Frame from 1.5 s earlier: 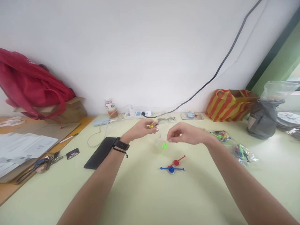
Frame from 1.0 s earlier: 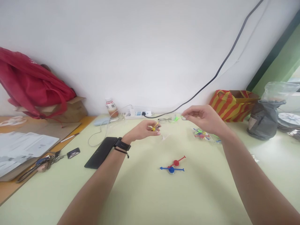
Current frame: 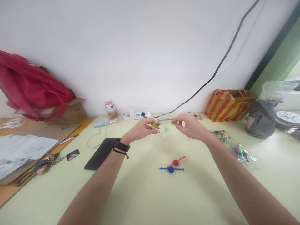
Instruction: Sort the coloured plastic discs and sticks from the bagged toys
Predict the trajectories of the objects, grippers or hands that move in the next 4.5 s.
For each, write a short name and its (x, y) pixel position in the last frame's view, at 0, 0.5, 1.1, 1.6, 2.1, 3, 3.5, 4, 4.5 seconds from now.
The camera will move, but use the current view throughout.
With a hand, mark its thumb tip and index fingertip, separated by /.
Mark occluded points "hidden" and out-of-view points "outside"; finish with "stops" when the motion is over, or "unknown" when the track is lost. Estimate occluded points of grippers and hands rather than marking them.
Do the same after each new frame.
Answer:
clear zip bag of toy spinner parts: (158, 131) (159, 128) (160, 127) (159, 133) (159, 133) (164, 134) (166, 137) (166, 136) (164, 133)
green plastic spinner arrow: (166, 129) (165, 130) (165, 129) (159, 132) (159, 133) (165, 133) (167, 135) (166, 136) hidden
red plastic spinner arrow: (176, 163) (176, 163) (176, 163) (176, 163) (175, 156) (175, 123) (176, 117) (175, 126) (168, 132)
left hand: (161, 132)/(162, 126) (163, 129)/(162, 125) (162, 124)/(161, 121) (164, 139)/(164, 128) (166, 141)/(165, 125) (170, 142)/(170, 132) (172, 144)/(172, 138) (172, 144)/(171, 136) (170, 138)/(169, 132)
right hand: (176, 125)/(171, 126) (173, 123)/(172, 124) (176, 119)/(177, 119) (180, 147)/(181, 149) (181, 153)/(180, 156) (183, 119)/(180, 119) (181, 116)/(180, 116) (177, 122)/(174, 125) (173, 125)/(171, 125)

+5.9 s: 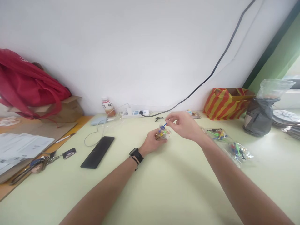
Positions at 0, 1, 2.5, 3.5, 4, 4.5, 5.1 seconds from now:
clear zip bag of toy spinner parts: (163, 133) (161, 130) (167, 133) (164, 135) (165, 137) (163, 137) (165, 148)
blue plastic spinner arrow: (163, 128) (158, 130) hidden hidden hidden hidden (159, 149)
left hand: (168, 140)/(167, 134) (165, 137)/(162, 123) (169, 136)/(171, 129) (164, 127)/(167, 124) (165, 127)/(167, 125) (162, 126)/(163, 126) (162, 134)/(160, 136)
right hand: (168, 122)/(167, 124) (168, 120)/(168, 124) (170, 126)/(170, 128) (169, 130)/(167, 127) (169, 134)/(172, 136) (170, 128)/(171, 119) (171, 134)/(171, 133)

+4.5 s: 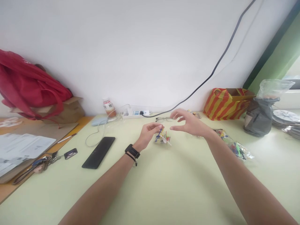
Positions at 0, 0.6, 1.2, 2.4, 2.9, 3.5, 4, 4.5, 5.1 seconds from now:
clear zip bag of toy spinner parts: (163, 137) (165, 148) (163, 169) (164, 168) (162, 168) (163, 165) stops
blue plastic spinner arrow: hidden (159, 150) (156, 170) (157, 171) (155, 171) (156, 167) (157, 167) (156, 166) (156, 164)
left hand: (162, 127)/(163, 127) (162, 134)/(160, 137) (158, 146)/(159, 143) (160, 148)/(159, 147) (159, 148)/(158, 146) (155, 145)/(157, 144) stops
right hand: (171, 129)/(171, 120) (171, 134)/(172, 133) (173, 147)/(171, 145) (170, 150)/(170, 148) (171, 147)/(170, 150) (175, 146)/(171, 146) (172, 147)/(171, 146) (173, 146)/(173, 146) (174, 147)/(172, 147)

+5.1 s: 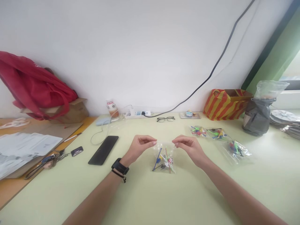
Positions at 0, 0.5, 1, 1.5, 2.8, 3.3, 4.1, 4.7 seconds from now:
clear zip bag of toy spinner parts: (164, 159) (163, 158) (163, 157) (163, 157) (166, 160) (165, 163) (167, 163) (174, 147)
left hand: (156, 143)/(157, 142) (159, 144)/(159, 144) (157, 143)/(158, 143) (159, 144)/(159, 143) (166, 150)/(167, 150) (165, 150)/(165, 152) (161, 148)/(157, 153) (153, 137)/(160, 140)
right hand: (175, 144)/(173, 144) (172, 143)/(172, 145) (174, 145)/(170, 144) (172, 144)/(170, 144) (169, 149)/(168, 151) (172, 150)/(172, 155) (175, 148)/(181, 155) (179, 141)/(179, 145)

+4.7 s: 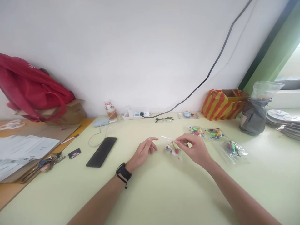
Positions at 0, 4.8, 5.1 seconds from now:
clear zip bag of toy spinner parts: (172, 149) (208, 152) (208, 152)
left hand: (151, 138)/(159, 141) (160, 148)/(162, 150) (160, 147)/(160, 149)

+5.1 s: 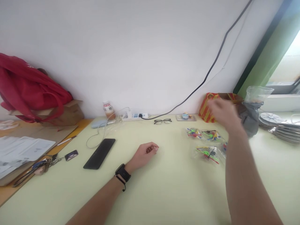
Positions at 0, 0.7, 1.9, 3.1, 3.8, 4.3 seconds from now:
clear zip bag of toy spinner parts: (194, 133) (153, 138) (149, 132) hidden (190, 124) (190, 124)
bunch of coloured spinner arrows: hidden hidden hidden (151, 144) (154, 153) (159, 157)
small white plastic disc: hidden hidden hidden hidden (130, 139) (141, 136)
yellow plastic spinner arrow: hidden hidden hidden (141, 145) (146, 152) (153, 157)
left hand: (159, 148)/(159, 151) (151, 146)/(147, 135) (140, 135)/(145, 138) (149, 144)/(149, 144) (130, 131)/(136, 136) (143, 138)/(141, 137)
right hand: (209, 111)/(208, 113) (160, 131)/(160, 129) (153, 126)/(151, 124) unknown

